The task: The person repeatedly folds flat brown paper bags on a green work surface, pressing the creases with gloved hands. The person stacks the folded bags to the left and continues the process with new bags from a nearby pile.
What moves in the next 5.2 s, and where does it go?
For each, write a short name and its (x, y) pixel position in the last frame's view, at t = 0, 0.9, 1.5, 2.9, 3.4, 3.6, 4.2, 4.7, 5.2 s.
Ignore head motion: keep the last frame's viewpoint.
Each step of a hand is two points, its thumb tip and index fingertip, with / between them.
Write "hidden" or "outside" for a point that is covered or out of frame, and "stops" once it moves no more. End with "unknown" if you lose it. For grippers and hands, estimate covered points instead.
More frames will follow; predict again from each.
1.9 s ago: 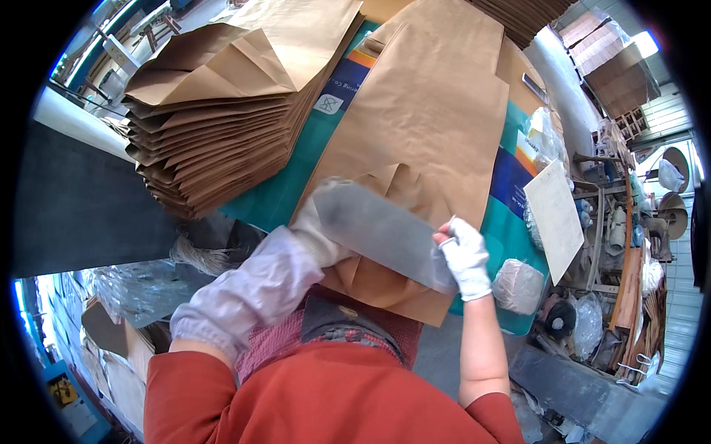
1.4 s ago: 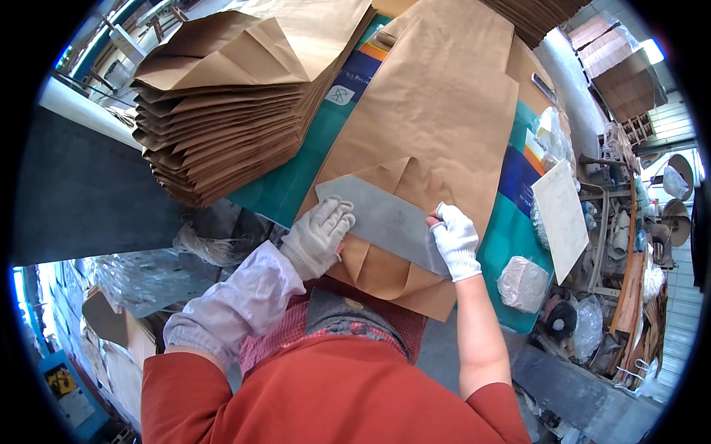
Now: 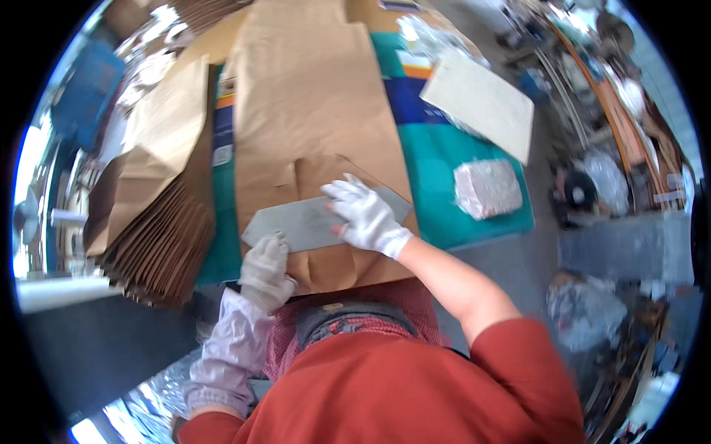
flat pointed metal template: (322, 221) (323, 221) (322, 220) (263, 223) (349, 137) (389, 137) (395, 136) stops
brown paper bag: (317, 139) (319, 138) (318, 137) (311, 127) (298, 139) (304, 123) (150, 150) (160, 133) (160, 133)
brown paper bag: hidden hidden hidden hidden hidden hidden (293, 148) (308, 148) (319, 159)
left hand: (286, 274)/(287, 246) (286, 274)/(288, 242) (289, 266)/(292, 243) (308, 232)/(298, 194) (250, 230)/(245, 219) (230, 201)/(234, 197) (106, 240)/(105, 233) (126, 261)/(107, 238) (266, 229)/(260, 205)
right hand: (340, 226)/(332, 206) (340, 230)/(339, 202) (357, 218)/(349, 206) (358, 224)/(358, 189) (391, 168)/(397, 149) (398, 206)/(400, 191) (192, 188)/(193, 186) (361, 227)/(367, 196) (417, 197)/(423, 198)

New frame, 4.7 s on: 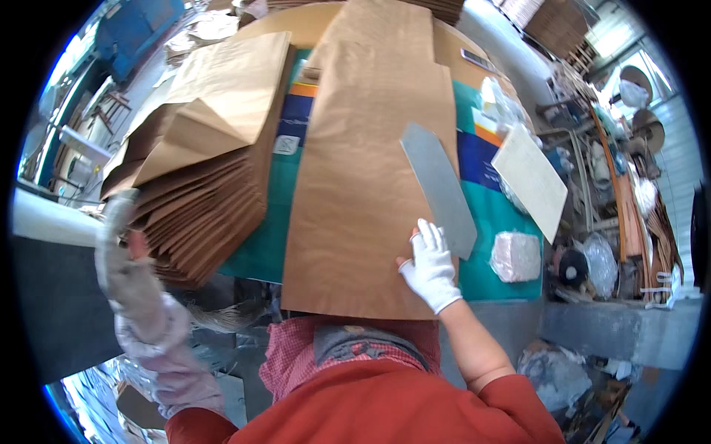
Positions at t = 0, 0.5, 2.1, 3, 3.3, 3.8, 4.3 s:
brown paper bag: (372, 172) (382, 187) (372, 163) (385, 157) (389, 150) (395, 157) (393, 181)
left hand: (149, 229)/(134, 194) (305, 238)/(309, 213) (293, 216)/(285, 219) (337, 226)/(334, 180) (358, 210)/(354, 178) (354, 213)/(356, 196) (340, 279)/(340, 262)
right hand: (399, 262)/(412, 234) (452, 246)/(456, 248) (420, 240)/(433, 212) (433, 232)/(443, 207) (438, 258)/(453, 230) (397, 260)/(401, 245) (482, 264)/(451, 241)

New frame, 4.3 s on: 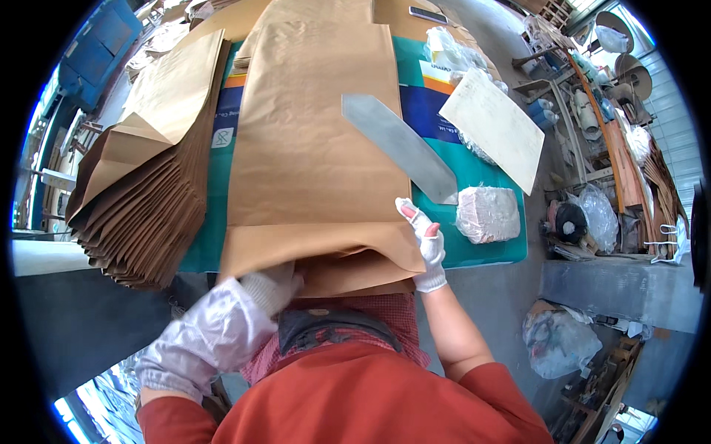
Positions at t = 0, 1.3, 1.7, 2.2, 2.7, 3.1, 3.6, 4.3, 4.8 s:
flat pointed metal template: (400, 147) (400, 147) (400, 147) (400, 147) (400, 147) (400, 147) (381, 132) (300, 223) (299, 224)
brown paper bag: (319, 150) (310, 145) (304, 139) (292, 150) (298, 144) (298, 147) (311, 142) (299, 139) (312, 143)
left hand: (290, 260)/(289, 243) (336, 206)/(332, 183) (215, 211)/(244, 194) (233, 233)/(247, 203) (276, 244)/(260, 203) (280, 256)/(264, 207) (311, 231)/(294, 178) (272, 265)/(266, 234) (269, 264)/(265, 235)
right hand: (438, 225)/(404, 204) (363, 228)/(374, 193) (330, 210)/(334, 173) (266, 253)/(250, 234) (305, 187)/(305, 167) (323, 162)/(326, 144) (416, 145)/(430, 142) (345, 196)/(349, 193) (343, 197)/(340, 194)

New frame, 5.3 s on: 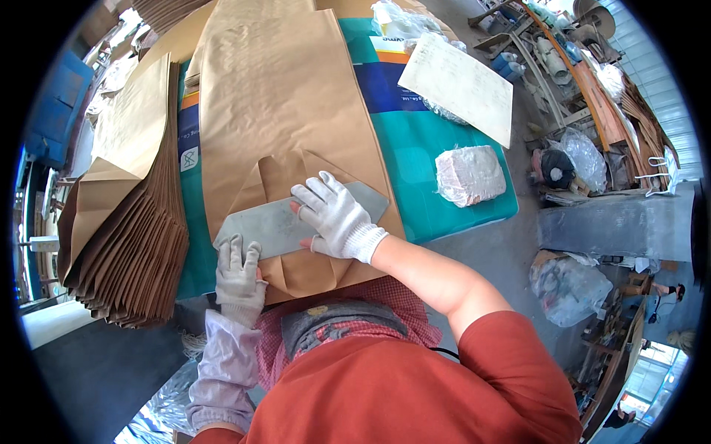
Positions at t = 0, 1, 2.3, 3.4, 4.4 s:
flat pointed metal template: (298, 221) (290, 209) (296, 183) (358, 120) (358, 120)
brown paper bag: (287, 133) (275, 139) (274, 125) (87, 168) (121, 144)
left hand: (256, 278)/(255, 245) (265, 250)/(257, 246) (233, 238)/(223, 230) (85, 267)/(80, 261) (237, 233)/(228, 210)
right hand: (308, 243)/(296, 205) (352, 229)/(356, 212) (346, 168)/(363, 148) (153, 184)/(156, 178) (393, 177)/(396, 181)

